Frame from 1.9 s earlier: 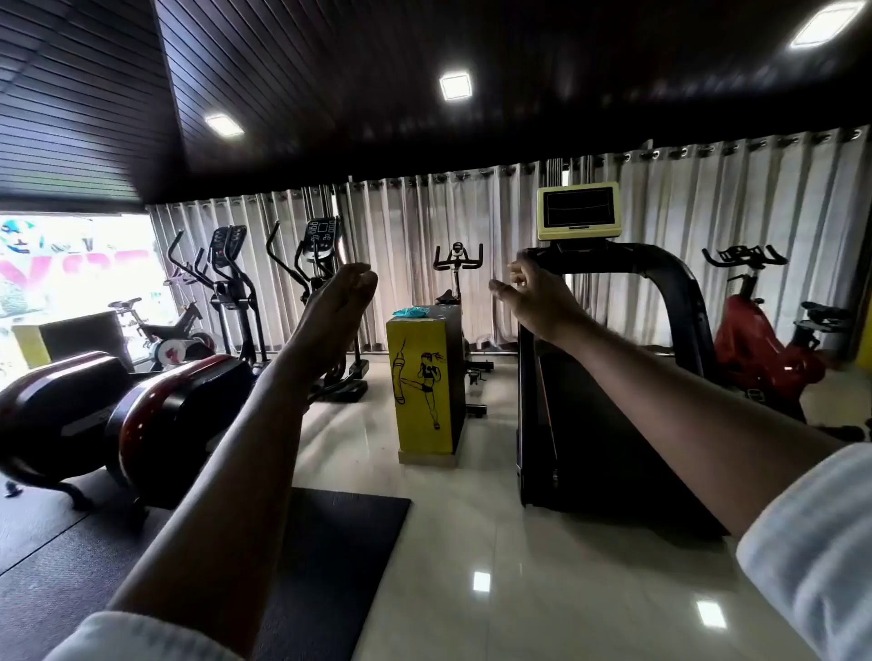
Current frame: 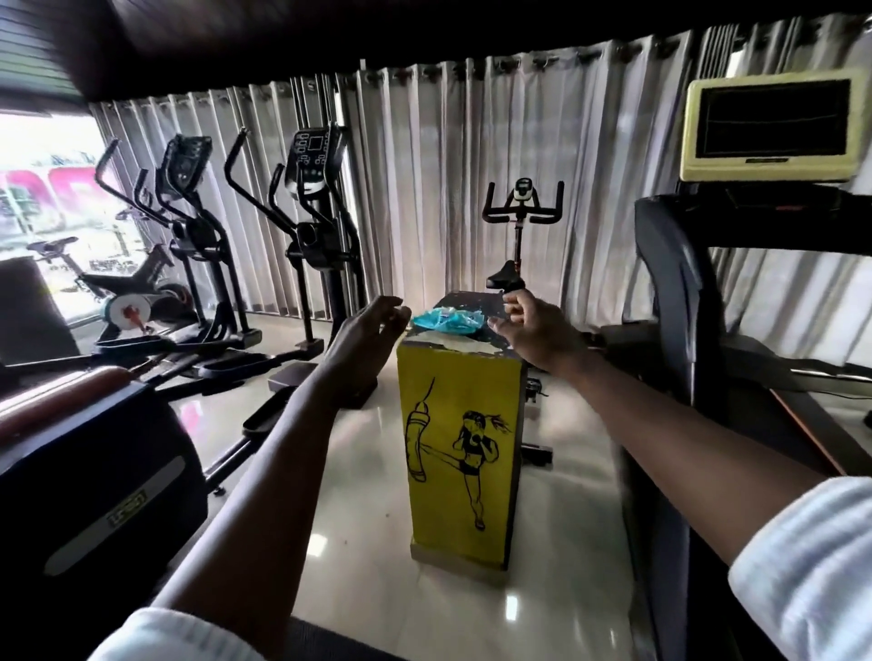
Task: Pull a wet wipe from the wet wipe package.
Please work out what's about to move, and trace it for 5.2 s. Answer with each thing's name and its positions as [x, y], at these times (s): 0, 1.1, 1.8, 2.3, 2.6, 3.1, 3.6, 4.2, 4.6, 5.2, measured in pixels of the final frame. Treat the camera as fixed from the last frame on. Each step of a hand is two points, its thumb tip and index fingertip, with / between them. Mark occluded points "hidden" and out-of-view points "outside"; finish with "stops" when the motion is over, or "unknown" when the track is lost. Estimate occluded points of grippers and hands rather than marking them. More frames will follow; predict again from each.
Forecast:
left hand: [403, 314]/[403, 307] [436, 303]/[434, 297] [440, 311]/[439, 307] [441, 311]/[438, 309] [442, 311]/[438, 308] [442, 312]/[439, 308] [443, 311]/[439, 307] [443, 311]/[439, 310] [441, 305]/[438, 304] [452, 297]/[455, 278]
right hand: [489, 323]/[504, 300] [450, 306]/[456, 298] [452, 316]/[454, 309] [450, 311]/[452, 309] [455, 310]/[457, 311] [450, 309]/[454, 313] [458, 311]/[460, 314] [469, 305]/[470, 312] [467, 298]/[469, 302] [468, 292]/[467, 290]

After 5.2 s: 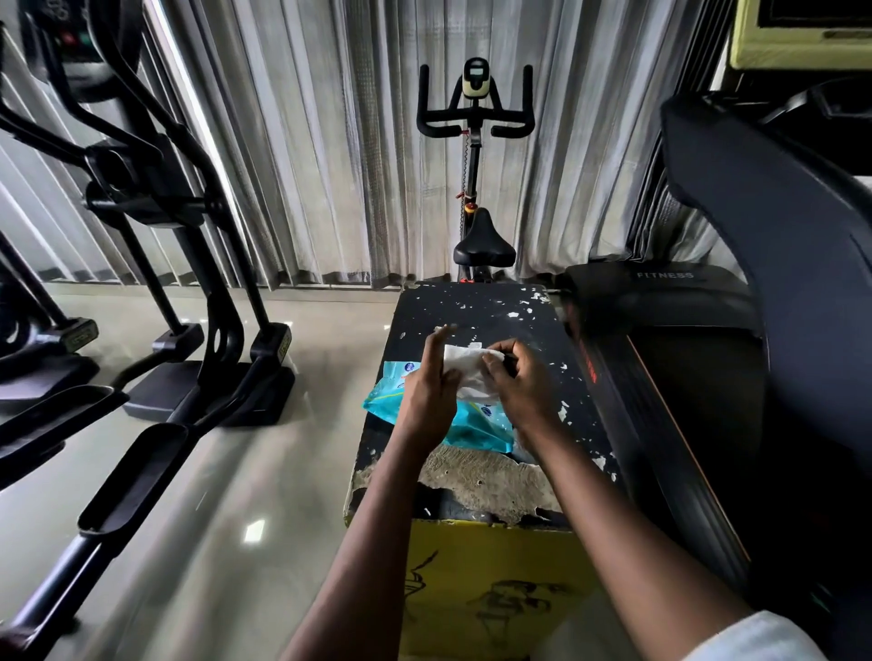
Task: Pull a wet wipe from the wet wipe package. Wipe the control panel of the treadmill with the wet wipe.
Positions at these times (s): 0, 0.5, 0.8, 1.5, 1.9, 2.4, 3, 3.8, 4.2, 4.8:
white wet wipe: [471, 371] [480, 373] [478, 369] [481, 419] [613, 493] outside hidden outside outside outside
left hand: [453, 374]/[457, 330] [462, 379]/[472, 353] [465, 380]/[470, 346] [467, 419]/[461, 378] [578, 448]/[574, 464] outside unknown
right hand: [486, 355]/[487, 355] [509, 352]/[499, 358] [497, 338]/[489, 362] [487, 393]/[492, 407] [631, 464]/[635, 477] outside unknown

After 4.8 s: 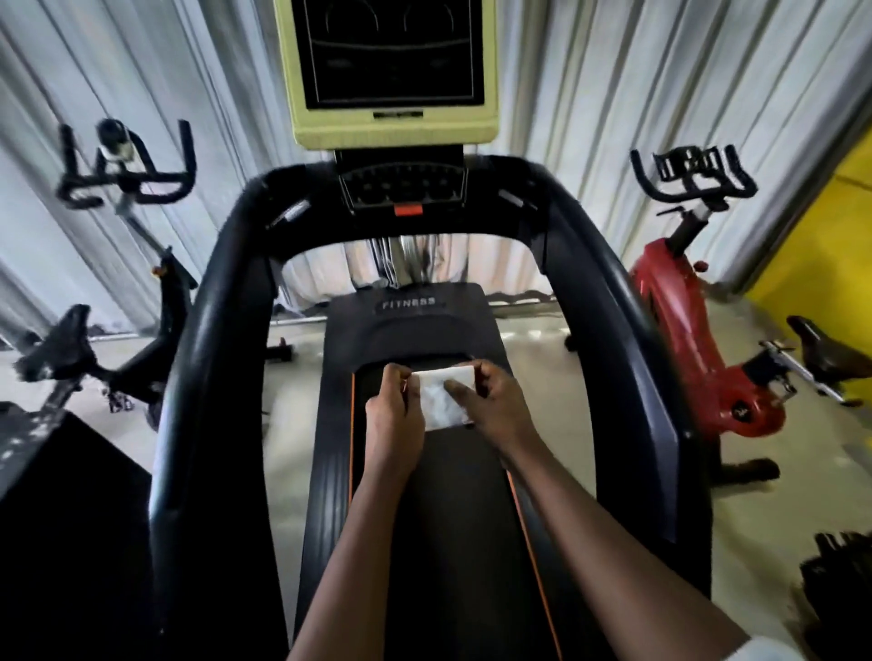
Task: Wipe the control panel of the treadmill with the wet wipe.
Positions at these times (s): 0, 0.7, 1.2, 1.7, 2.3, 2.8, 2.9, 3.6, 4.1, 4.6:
white wet wipe: [444, 397] [405, 244] [345, 189] [361, 156] [351, 173] [352, 179] [358, 177] [345, 174] [358, 172] [368, 175]
left hand: [412, 377]/[411, 388] [377, 233]/[381, 233] [326, 179]/[326, 182] [327, 192]/[319, 179] [329, 207]/[323, 201] stops
right hand: [448, 383]/[456, 379] [402, 228]/[401, 234] [341, 177]/[336, 177] [364, 159]/[359, 147] [347, 191]/[345, 166] [348, 196]/[347, 171] [353, 196]/[353, 169] [340, 189]/[339, 170] [352, 183]/[354, 164] [363, 188]/[364, 168]

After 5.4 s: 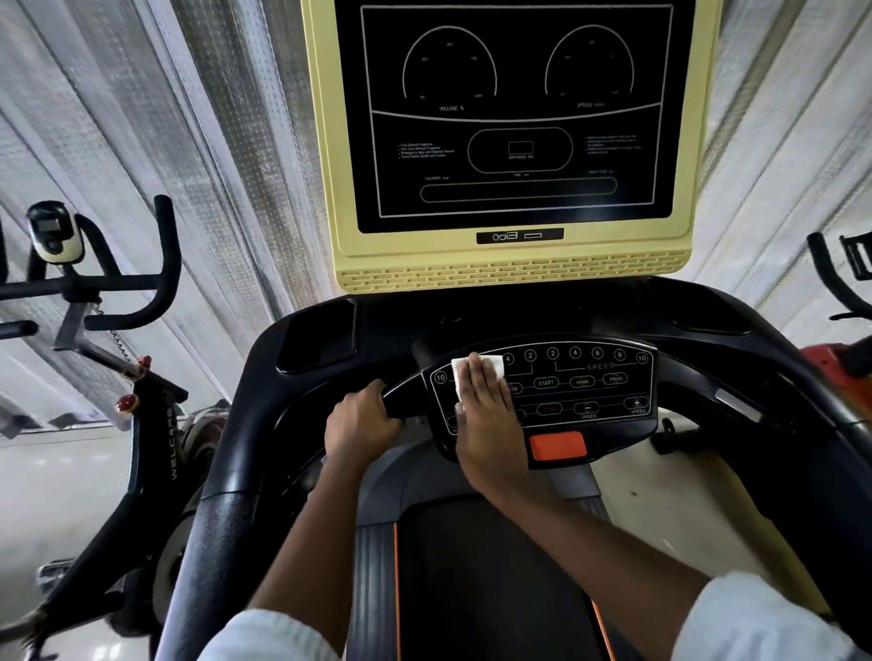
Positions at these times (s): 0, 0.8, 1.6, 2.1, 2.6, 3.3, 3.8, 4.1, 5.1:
white wet wipe: [477, 375] [494, 365] [497, 365] [516, 360] [531, 358] [545, 357] [578, 354] [602, 353] [633, 365]
left hand: [396, 418]/[387, 407] [396, 420]/[388, 405] [396, 421]/[388, 405] [396, 420]/[390, 399] [398, 418]/[390, 401] [425, 422]/[409, 395] [424, 414]/[410, 393] stops
right hand: [465, 402]/[467, 361] [481, 391]/[485, 350] [490, 393]/[490, 353] [506, 387]/[509, 347] [522, 384]/[525, 345] [538, 380]/[542, 341] [563, 375]/[571, 338] [580, 373]/[591, 339] [616, 383]/[631, 350]

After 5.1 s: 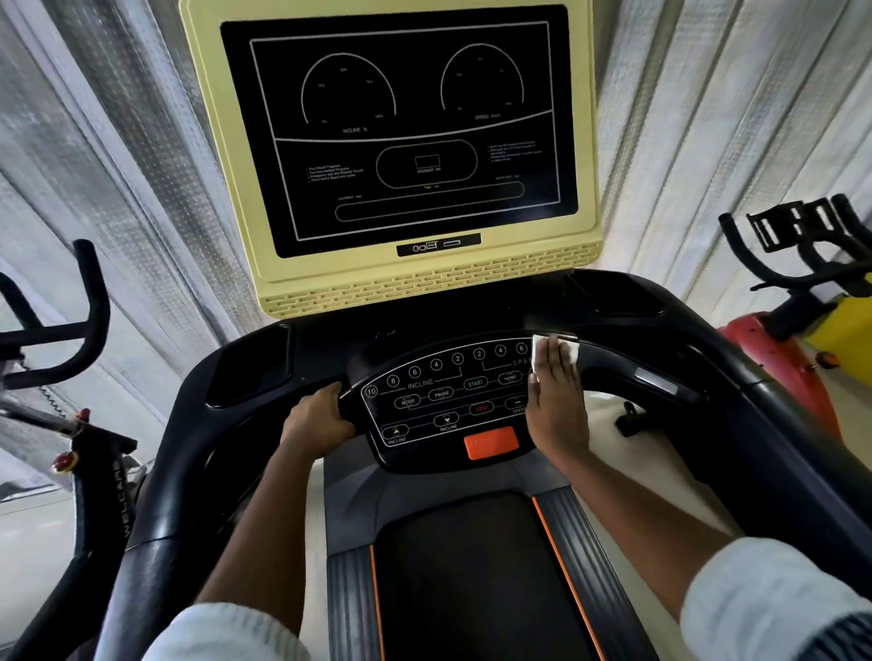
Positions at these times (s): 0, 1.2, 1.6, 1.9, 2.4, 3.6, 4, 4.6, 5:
white wet wipe: [555, 356] [556, 394] [507, 392] [514, 389] [511, 389] [461, 402] [420, 418] [427, 407] [395, 425]
left hand: [356, 429]/[341, 414] [356, 428]/[342, 412] [352, 429]/[342, 408] [355, 428]/[341, 411] [357, 426]/[339, 414] [354, 427]/[339, 412] [350, 427]/[340, 411] [351, 427]/[324, 366] [351, 426]/[339, 408]
right hand: [540, 374]/[551, 341] [536, 409]/[549, 378] [500, 414]/[504, 377] [503, 409]/[509, 374] [498, 410]/[505, 374] [449, 429]/[453, 390] [418, 449]/[411, 408] [421, 440]/[417, 399] [399, 458]/[388, 416]

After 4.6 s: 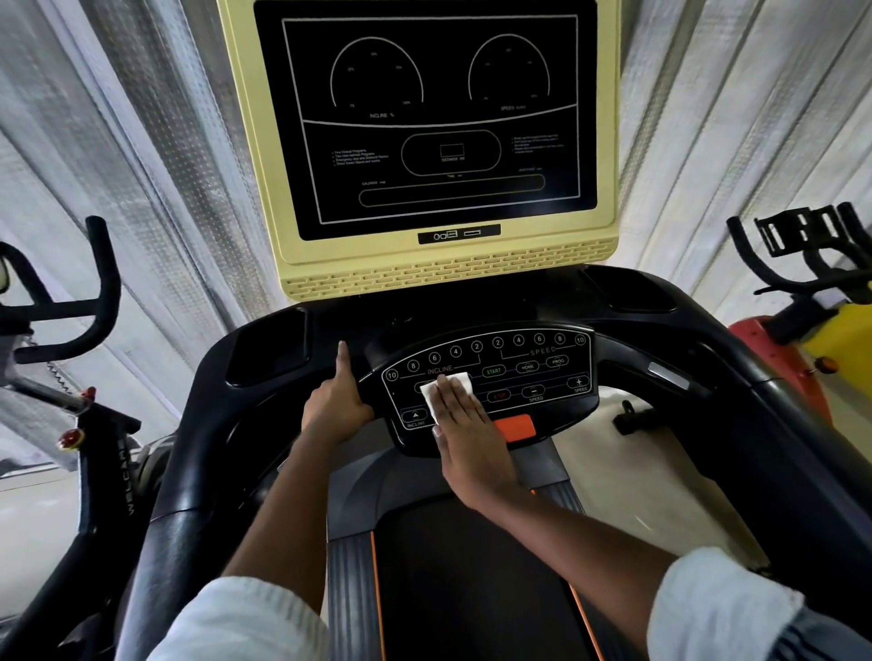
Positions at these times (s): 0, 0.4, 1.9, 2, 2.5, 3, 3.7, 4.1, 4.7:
white wet wipe: [447, 393] [416, 408] [403, 346] [428, 334] [464, 327] [509, 320] [565, 319] [594, 327] [592, 384]
left hand: [370, 410]/[344, 349] [370, 409]/[358, 391] stops
right hand: [440, 424]/[437, 384] [419, 441]/[409, 399] [395, 356]/[404, 338] [408, 341]/[422, 333] [445, 330]/[458, 324] [494, 321]/[503, 329] [552, 313]/[561, 324] [565, 328]/[594, 319] [571, 373]/[599, 381]

